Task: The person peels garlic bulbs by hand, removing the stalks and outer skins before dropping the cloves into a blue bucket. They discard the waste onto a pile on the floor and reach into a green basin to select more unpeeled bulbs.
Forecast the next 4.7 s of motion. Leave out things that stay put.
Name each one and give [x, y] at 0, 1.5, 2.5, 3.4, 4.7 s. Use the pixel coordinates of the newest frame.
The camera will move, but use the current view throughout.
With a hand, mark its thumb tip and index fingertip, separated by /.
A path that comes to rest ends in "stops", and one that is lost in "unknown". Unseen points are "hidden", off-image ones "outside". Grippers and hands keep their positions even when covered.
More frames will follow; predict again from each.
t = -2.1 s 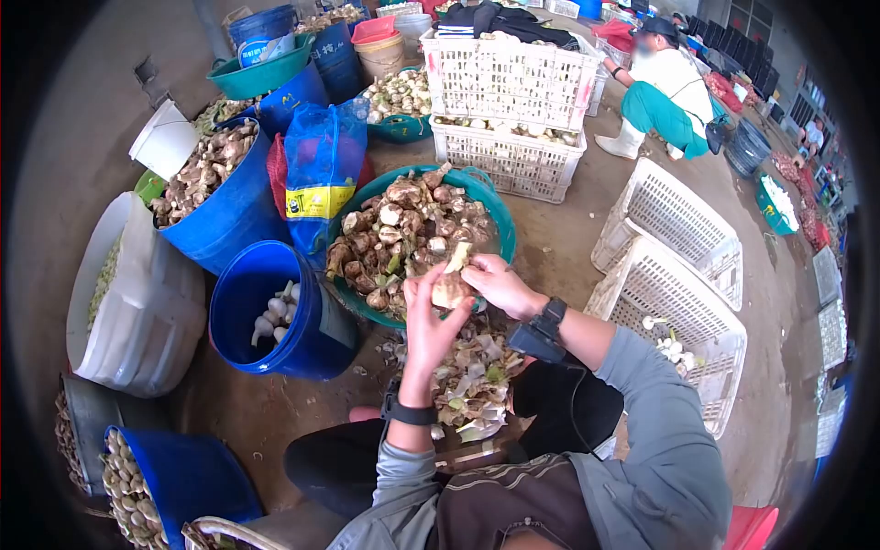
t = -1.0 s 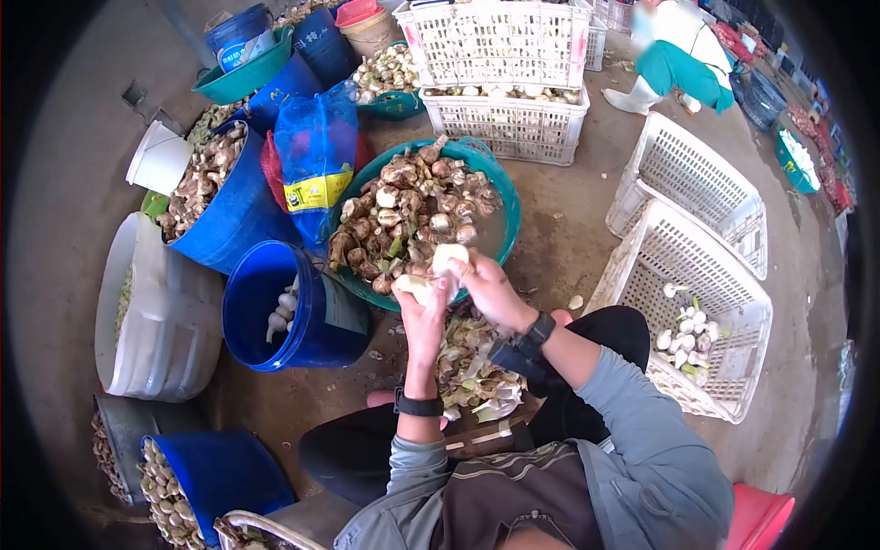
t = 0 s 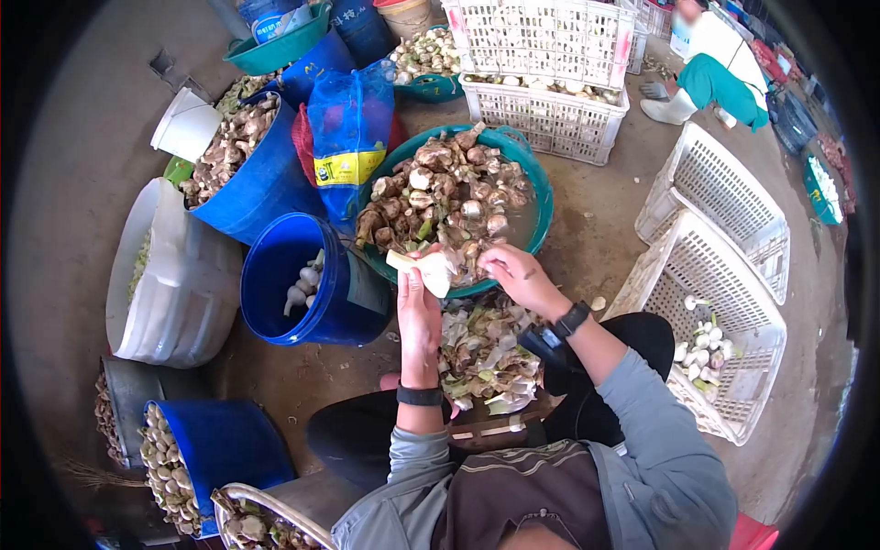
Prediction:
garlic bulb with stalk: [429, 272] [432, 252] hidden hidden hidden
garlic bulb with stalk: hidden hidden [478, 215] [462, 268] [482, 301]
left hand: [411, 269]/[420, 252] [415, 240]/[425, 232] [459, 241]/[445, 223] [463, 279]/[435, 244] [428, 270]/[436, 273]
right hand: [486, 266]/[484, 260] [486, 308]/[485, 301] [478, 211]/[473, 214] [467, 254]/[459, 259] [514, 227]/[502, 240]

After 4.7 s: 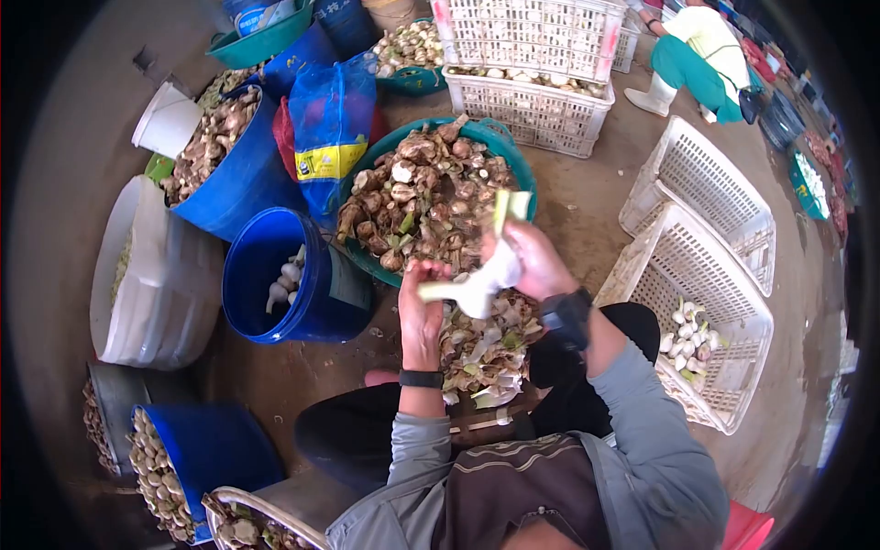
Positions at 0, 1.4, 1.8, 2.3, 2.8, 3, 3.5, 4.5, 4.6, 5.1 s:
garlic bulb with stalk: hidden [449, 219] [454, 249] [463, 261] [468, 258] [453, 266] [457, 268] [431, 286] [433, 287] [398, 285]
left hand: [412, 264]/[420, 267] [463, 234]/[434, 208] [470, 270]/[439, 232] [475, 287]/[442, 248] [437, 246]/[468, 249] [484, 277]/[430, 241] [443, 260]/[443, 248] [419, 269]/[423, 261] [424, 268]/[424, 260] [372, 267]/[390, 257]
right hand: [500, 218]/[488, 232] [446, 203]/[444, 201] [454, 241]/[465, 242] [487, 250]/[474, 255] [486, 252]/[479, 242] [475, 257]/[469, 270] [477, 265]/[467, 243] [452, 280]/[445, 265] [454, 288]/[450, 280] [471, 327]/[470, 321]

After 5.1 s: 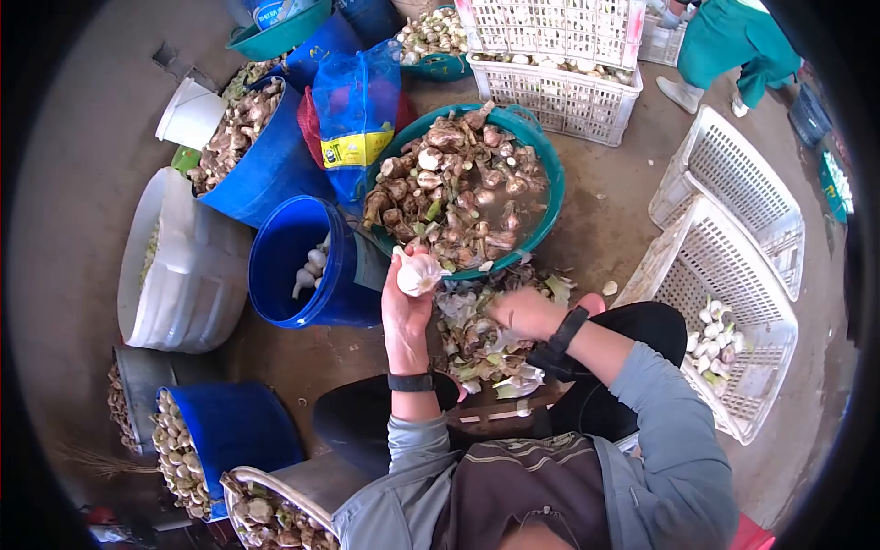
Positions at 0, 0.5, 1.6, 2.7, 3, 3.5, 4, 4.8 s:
garlic bulb with stalk: [418, 274] [345, 227] hidden hidden hidden hidden hidden hidden
garlic bulb with stalk: hidden hidden [461, 241] [461, 264] [490, 263] [462, 266] [466, 271] [458, 261]
left hand: [393, 256]/[411, 246] [317, 221]/[330, 212] [479, 258]/[445, 226] [460, 252]/[454, 250] [482, 272]/[485, 251] [440, 259]/[453, 254] [466, 269]/[463, 262] [430, 259]/[435, 246]
right hand: [491, 317]/[491, 311] [501, 334]/[498, 334] [469, 237]/[475, 239] [483, 256]/[472, 244] [517, 219]/[507, 222] [522, 214]/[513, 232] [483, 261]/[487, 259] [482, 255]/[490, 254]

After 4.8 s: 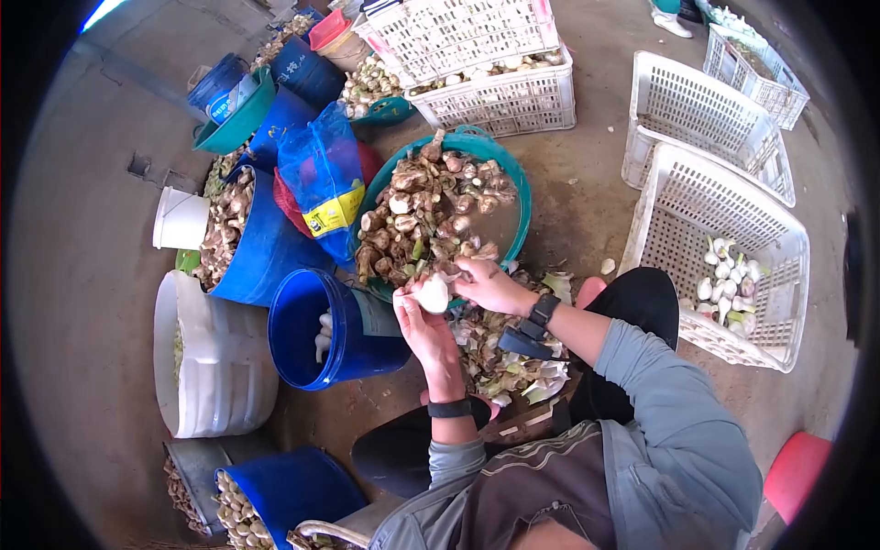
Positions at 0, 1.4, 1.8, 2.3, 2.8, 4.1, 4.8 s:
garlic bulb with stalk: hidden hidden hidden hidden [476, 238] [445, 290] [438, 288]
left hand: [403, 300]/[406, 287] [473, 244]/[465, 233] [477, 264]/[469, 248] [464, 261]/[459, 247] [469, 258]/[457, 234] [465, 302]/[420, 278] [439, 277]/[424, 269]
right hand: [451, 281]/[460, 278] [500, 220]/[495, 222] [499, 206]/[500, 204] [501, 177]/[501, 177] [489, 244]/[492, 238] [458, 271]/[455, 279] [452, 274]/[445, 275]

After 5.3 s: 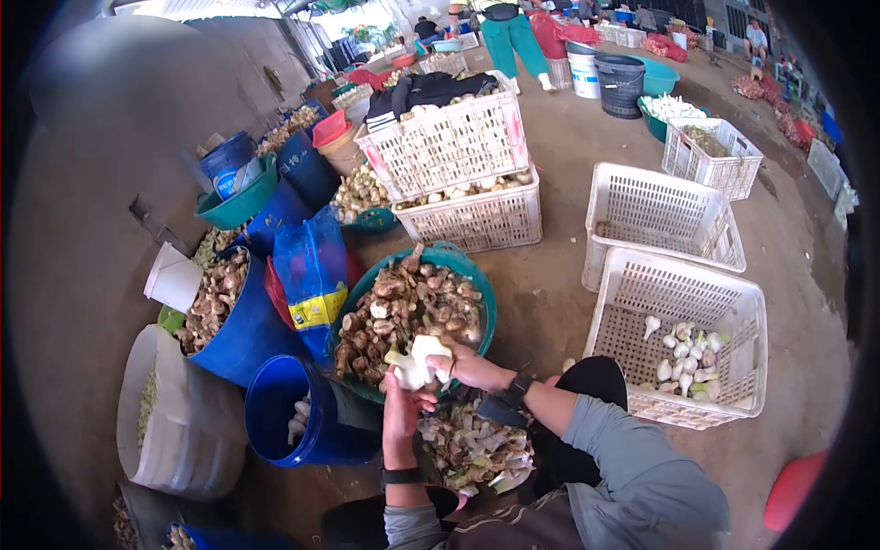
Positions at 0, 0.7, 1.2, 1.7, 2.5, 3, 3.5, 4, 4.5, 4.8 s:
garlic bulb with stalk: [413, 370] [425, 388] [399, 394] [294, 375] hidden hidden hidden hidden hidden hidden
garlic bulb with long green stalk: hidden hidden hidden hidden [417, 369] [424, 385] [411, 376] [403, 384] [413, 391] [411, 401]
pale green garlic skin: hidden hidden hidden hidden hidden hidden hidden hidden [448, 353] [471, 335]
left hand: [392, 369]/[412, 364] [407, 375]/[421, 366] [376, 390]/[387, 378] [298, 376]/[280, 366] [438, 378]/[405, 361] [411, 383]/[407, 366] [409, 375]/[408, 365] [400, 381]/[395, 369] [402, 386]/[413, 374] [394, 389]/[401, 377]
right hand: [430, 361]/[421, 352] [438, 339]/[428, 346] [415, 393]/[417, 393] [468, 318]/[467, 317] [422, 365]/[431, 362] [429, 366]/[426, 373] [430, 366]/[431, 369] [429, 368]/[424, 371] [448, 341]/[435, 351] [452, 328]/[447, 341]

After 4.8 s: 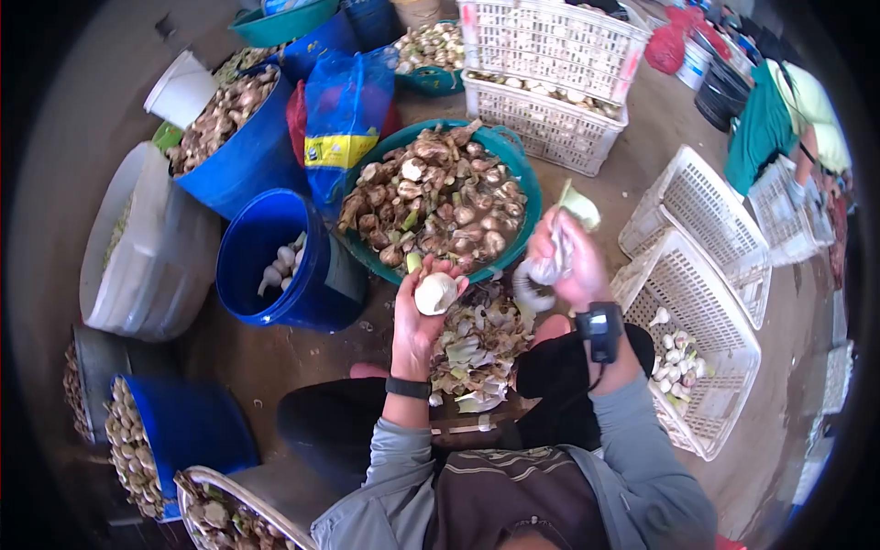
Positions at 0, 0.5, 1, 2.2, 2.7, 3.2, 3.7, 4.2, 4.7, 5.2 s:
garlic bulb with long green stalk: [435, 291] [377, 267] hidden hidden hidden hidden hidden hidden hidden hidden
garlic bulb with stalk: hidden hidden [464, 234] [461, 271] [439, 269] [461, 280] [407, 278] [386, 256] [269, 238] [269, 238]
unpeeled garlic bulb: hidden hidden hidden hidden hidden hidden hidden hidden [497, 231] [429, 228]
whitish garlic skin: hidden hidden hidden hidden hidden [498, 253] [517, 275] hidden hidden hidden
left hand: [420, 271]/[433, 258] [363, 235]/[354, 222] [414, 242]/[403, 224] [434, 260]/[456, 246] [417, 265]/[457, 267] [458, 286]/[450, 257] [389, 273]/[408, 257] [352, 251]/[356, 240] [370, 225]/[369, 216] [443, 245]/[415, 212]
right hand: [536, 228]/[525, 242] [482, 220]/[476, 216] [465, 237]/[465, 226] [474, 262]/[466, 261] [487, 257]/[472, 258] [498, 239]/[485, 250] [546, 218]/[542, 236] [450, 301]/[451, 298] [496, 236]/[494, 238] [434, 225]/[433, 224]

